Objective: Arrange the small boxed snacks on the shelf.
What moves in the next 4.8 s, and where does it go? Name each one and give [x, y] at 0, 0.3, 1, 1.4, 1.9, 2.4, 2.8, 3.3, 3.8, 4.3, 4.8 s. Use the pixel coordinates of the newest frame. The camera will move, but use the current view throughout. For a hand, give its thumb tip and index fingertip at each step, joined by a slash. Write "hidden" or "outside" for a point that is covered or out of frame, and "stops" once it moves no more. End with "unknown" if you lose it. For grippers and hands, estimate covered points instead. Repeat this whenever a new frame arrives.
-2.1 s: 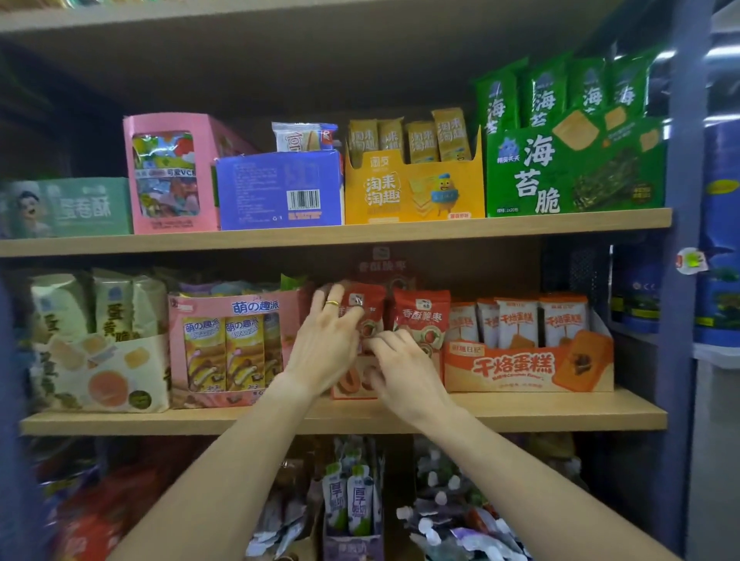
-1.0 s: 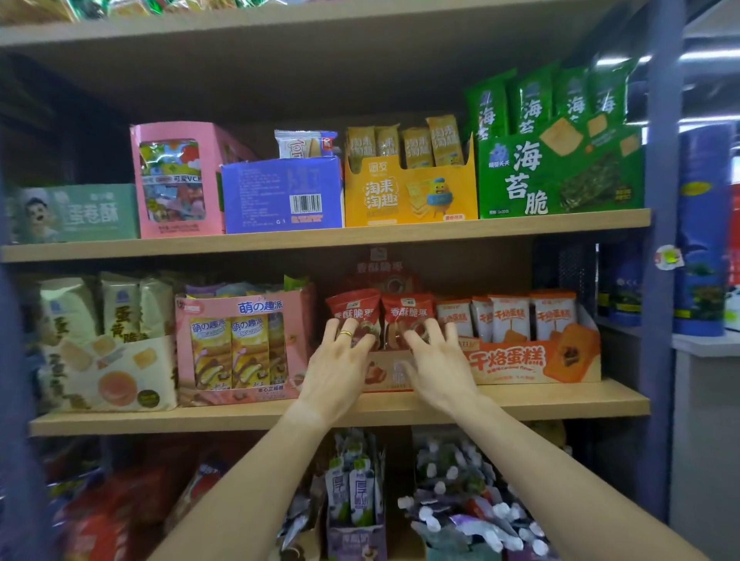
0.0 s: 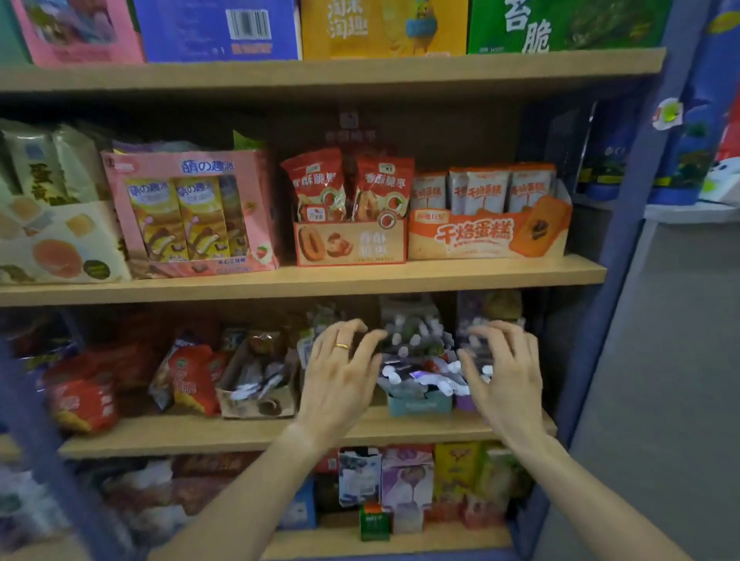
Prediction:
purple and white yogurt sachet: hidden hidden hidden hidden [258, 358] [332, 327] [313, 342] [334, 352] stops
purple and white yogurt sachets: hidden hidden hidden hidden hidden hidden [252, 357] [282, 354] [309, 343] [288, 341] [277, 349]
left hand: [377, 355]/[376, 331] [409, 422]/[389, 373] [347, 420]/[331, 386] [242, 416]/[224, 395] [230, 396]/[220, 364] [224, 368]/[229, 370] [230, 337]/[232, 334] [270, 324]/[269, 323] [306, 332]/[296, 320] [276, 325]/[281, 319] [265, 327]/[268, 320]
right hand: [466, 354]/[477, 334] [450, 425]/[458, 400] [373, 425]/[373, 390] [287, 401]/[276, 360] [267, 366]/[267, 362] [332, 329]/[342, 321] [315, 353]/[325, 342] [329, 370]/[338, 363] [319, 361]/[330, 352] [336, 370]/[340, 369] [337, 367]/[351, 365]

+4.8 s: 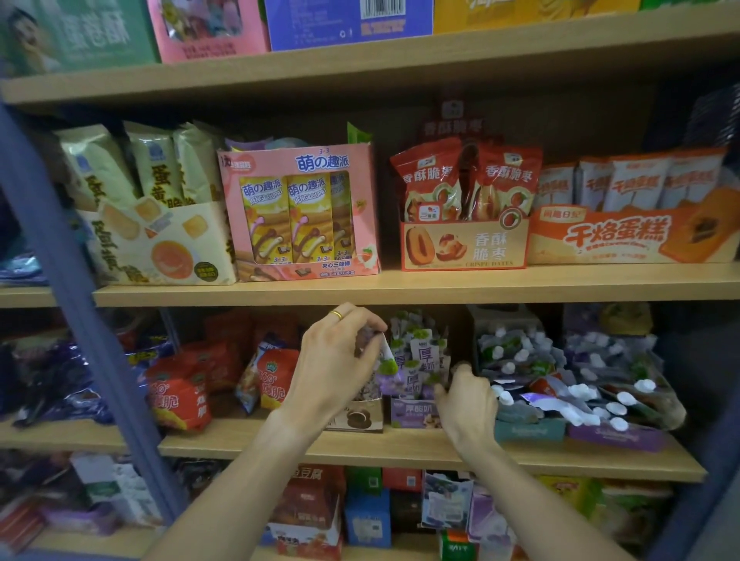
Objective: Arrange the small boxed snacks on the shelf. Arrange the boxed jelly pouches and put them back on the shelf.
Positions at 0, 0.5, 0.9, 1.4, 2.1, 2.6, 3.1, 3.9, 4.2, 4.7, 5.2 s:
purple and white yogurt sachets: [385, 361] [411, 354] [402, 363] stops
red and yellow snack bag: [277, 377] [277, 377] [277, 377] [277, 377] [274, 390] [284, 371] [265, 376] [252, 381] stops
blue and white bread packet: [251, 379] [251, 379] [251, 379] [251, 379] [251, 379] [253, 361] [214, 386] [305, 362] [297, 369] stops
left hand: [377, 337]/[382, 330] [407, 339]/[411, 327] [400, 385]/[407, 368] [282, 399]/[245, 378] [235, 406]/[232, 386] [252, 399]/[240, 374] [230, 408]/[198, 394] [294, 400]/[291, 399] [325, 401]/[318, 384] [533, 451]/[483, 415] [539, 421]/[507, 394]
right hand: [437, 381]/[452, 380] [420, 375]/[421, 375] [411, 386]/[417, 390] [350, 389]/[357, 397] [272, 391]/[297, 372] [286, 360]/[314, 349] [258, 378]/[268, 356] [336, 419]/[324, 401] [380, 431]/[376, 413] [593, 465]/[599, 451] [643, 436]/[671, 427]

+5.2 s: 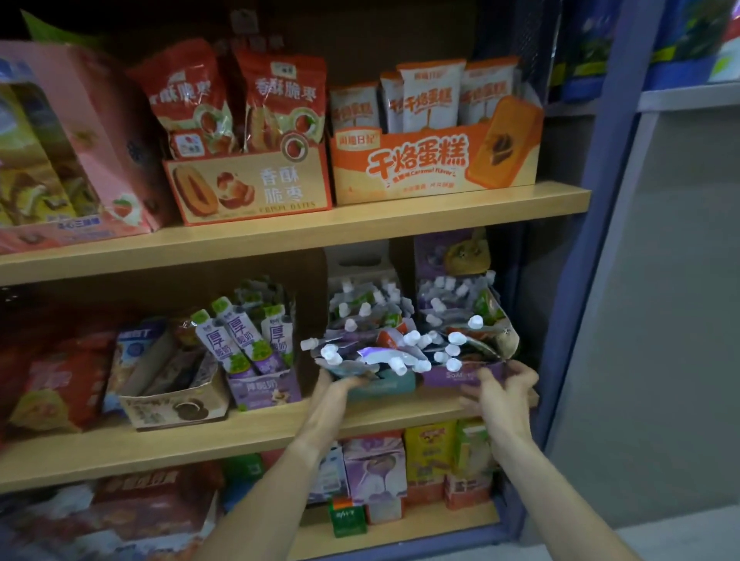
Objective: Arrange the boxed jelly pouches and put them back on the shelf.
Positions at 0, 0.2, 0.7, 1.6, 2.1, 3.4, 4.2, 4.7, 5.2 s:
teal jelly pouch display box: [370, 335] [370, 336] [371, 340] outside outside outside outside outside outside
purple jelly pouch display box: [462, 318] [461, 319] [472, 318] [472, 318] [472, 318] [479, 377] outside stops
pile of assorted jelly pouches: [370, 330] [370, 330] [371, 334] outside outside outside outside outside outside
left hand: [371, 377]/[353, 353] [359, 375]/[348, 354] [353, 377]/[346, 357] outside outside [483, 541]/[444, 442] outside outside outside
right hand: [478, 373]/[502, 360] [480, 377]/[506, 362] [386, 389]/[405, 376] outside outside [505, 528]/[525, 444] outside outside outside

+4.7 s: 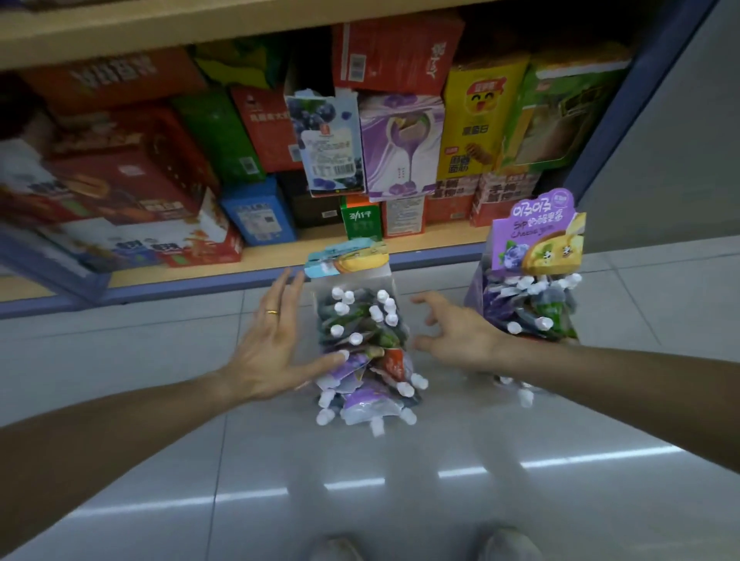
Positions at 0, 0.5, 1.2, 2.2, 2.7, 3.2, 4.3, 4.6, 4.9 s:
teal jelly pouch display box: [361, 341] [364, 338] [371, 307] [293, 270] [219, 321] [278, 366] [264, 380] stops
pair of blue jelly pouches: hidden hidden hidden [389, 281] [389, 281] [389, 281] [385, 294] [380, 286] [376, 266]
pile of assorted jelly pouches: [365, 356] [369, 360] [404, 343] [367, 330] [366, 347] stops
left hand: [344, 353]/[297, 270] [347, 394]/[335, 315] [369, 371]/[351, 262] [278, 305]/[252, 250] [193, 363]/[193, 330] [257, 392]/[244, 365] [264, 367]/[245, 340] [250, 389]/[227, 353] [249, 393]/[224, 363]
right hand: [406, 340]/[412, 298] [402, 355]/[399, 325] [436, 332]/[419, 321] [347, 399]/[369, 312] [401, 357]/[389, 312] [405, 332]/[410, 302] [397, 326]/[397, 288] [404, 291]/[403, 292] [388, 252]/[403, 253]

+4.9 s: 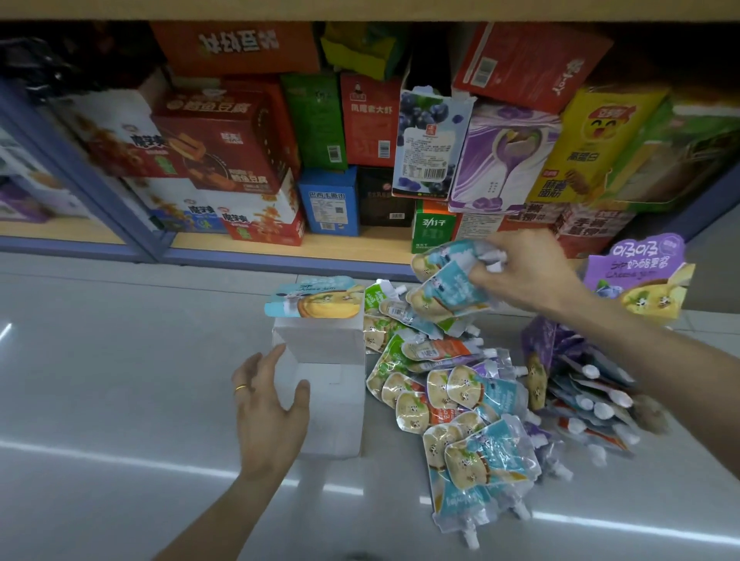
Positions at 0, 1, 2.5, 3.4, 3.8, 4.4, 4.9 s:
pair of blue jelly pouches: [453, 278] [304, 362] [294, 361] [297, 351] stops
blue jelly pouch: [410, 318] hidden [351, 387] [312, 365] [321, 372] stops
stack of blue jelly pouches: [480, 466] [480, 466] [480, 466] [480, 466] [478, 468] [491, 474] [492, 488]
left hand: [301, 379]/[282, 344] [316, 382]/[289, 343] [347, 402]/[322, 363] [297, 388]/[268, 397] [455, 488]/[456, 432] [471, 485]/[482, 409] [469, 499]/[478, 462]
right hand: [475, 265]/[490, 269] [315, 350]/[308, 336] [333, 384]/[333, 366] [427, 411]/[422, 405] [496, 487]/[482, 421] [487, 515]/[501, 460] [497, 515]/[503, 478]

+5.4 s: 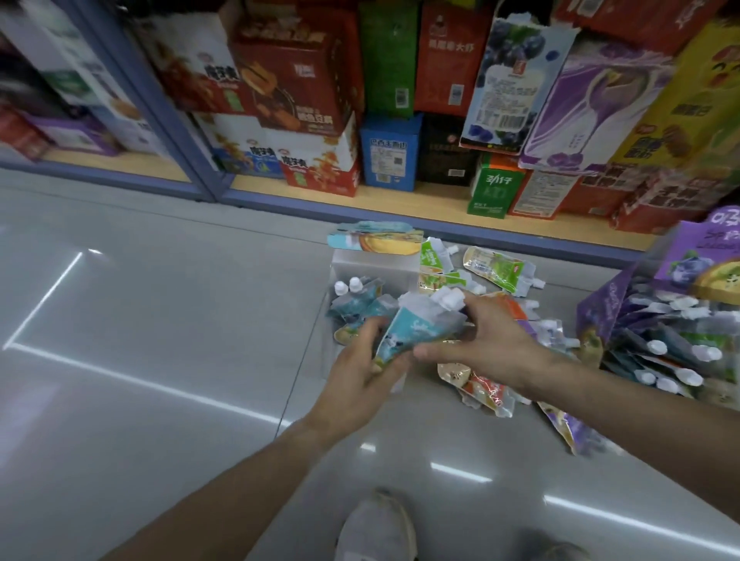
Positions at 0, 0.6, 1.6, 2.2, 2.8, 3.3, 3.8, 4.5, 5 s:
blue jelly pouch: [364, 320] [378, 314] [372, 303] [376, 299] [375, 301] [360, 286] stops
stack of blue jelly pouches: [416, 325] [343, 332] [350, 331] [351, 322] [361, 322] [358, 306] [356, 316] stops
blue jelly pouch: [542, 360] [542, 360] [542, 360] [542, 360] [542, 360] [542, 360] [542, 360] [496, 365] [383, 328]
left hand: [411, 351]/[402, 329] [349, 349]/[335, 299] [343, 348]/[336, 295] [352, 334]/[336, 289] [347, 339]/[342, 293] [346, 324]/[343, 300] [340, 361]/[328, 333] [464, 354]/[459, 342] [373, 358]/[369, 352]
right hand: [416, 356]/[423, 314] [397, 322]/[376, 294] [399, 304]/[369, 280] [373, 298]/[368, 287] [367, 349]/[390, 299] [358, 328]/[372, 291] [396, 357]/[400, 326] [489, 383]/[495, 349] [391, 347]/[398, 308]

